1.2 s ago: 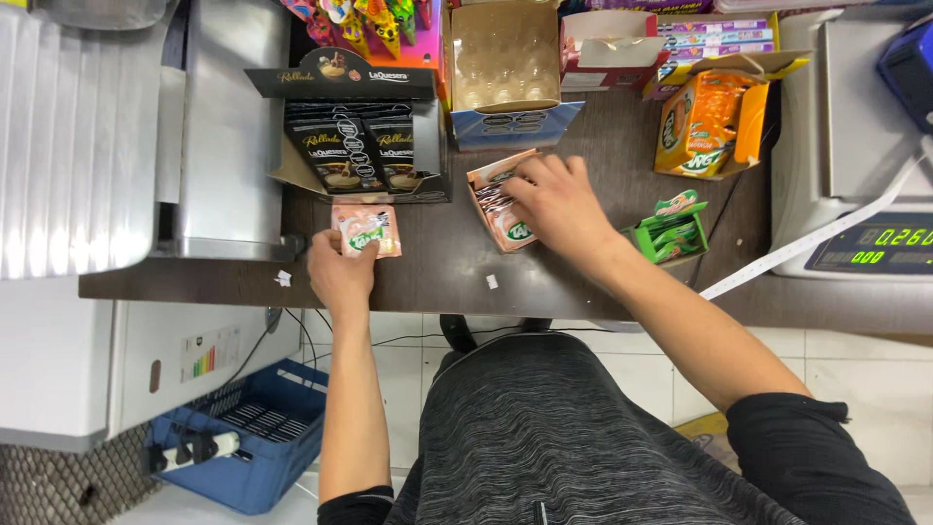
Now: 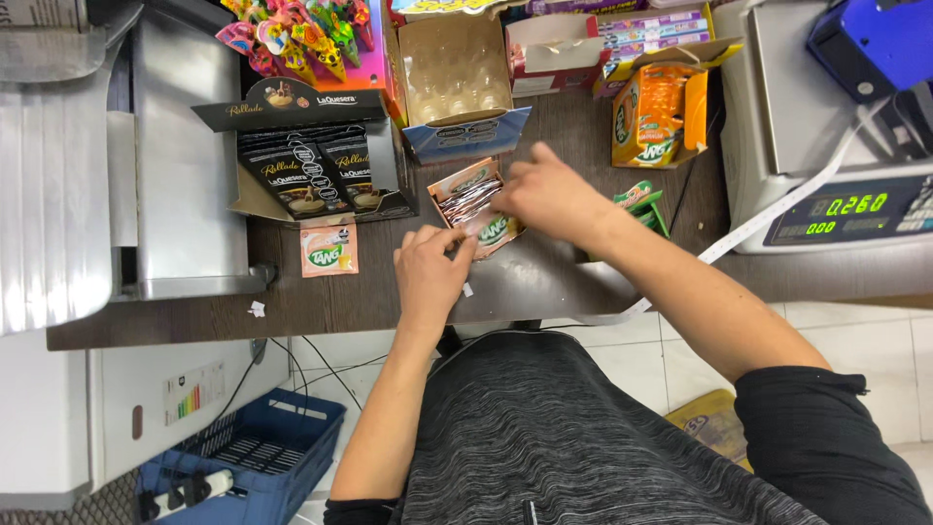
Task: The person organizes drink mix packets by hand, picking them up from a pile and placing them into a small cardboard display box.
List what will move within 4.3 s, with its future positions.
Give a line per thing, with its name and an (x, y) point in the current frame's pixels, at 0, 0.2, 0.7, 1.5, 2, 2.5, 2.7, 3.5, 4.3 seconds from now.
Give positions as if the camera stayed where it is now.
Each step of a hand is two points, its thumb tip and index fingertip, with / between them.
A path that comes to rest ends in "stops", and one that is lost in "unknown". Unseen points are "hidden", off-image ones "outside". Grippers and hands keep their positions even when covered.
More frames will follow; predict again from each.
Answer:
peach Tang drink mix packet: (329, 249) (329, 249) (329, 249) (356, 270) (469, 229) (475, 219) (474, 216) hidden hidden
peach Tang cardboard display box: (475, 209) (475, 209) (475, 209) (475, 209) (475, 209) (474, 211) (474, 212) (477, 205) (518, 192)
left hand: (473, 241)/(466, 237) (471, 238)/(466, 231) (467, 236)/(453, 214) (358, 288)/(335, 277) (454, 262)/(425, 235) (508, 269)/(418, 202) (506, 266)/(417, 200) (500, 262)/(425, 192) (507, 242)/(474, 189)
right hand: (506, 208)/(511, 211) (499, 216)/(502, 220) (511, 217)/(487, 193) (428, 294)/(417, 269) (492, 229)/(491, 227) (501, 221)/(503, 218) (497, 221)/(497, 219) (509, 231)/(493, 179) (557, 253)/(559, 213)

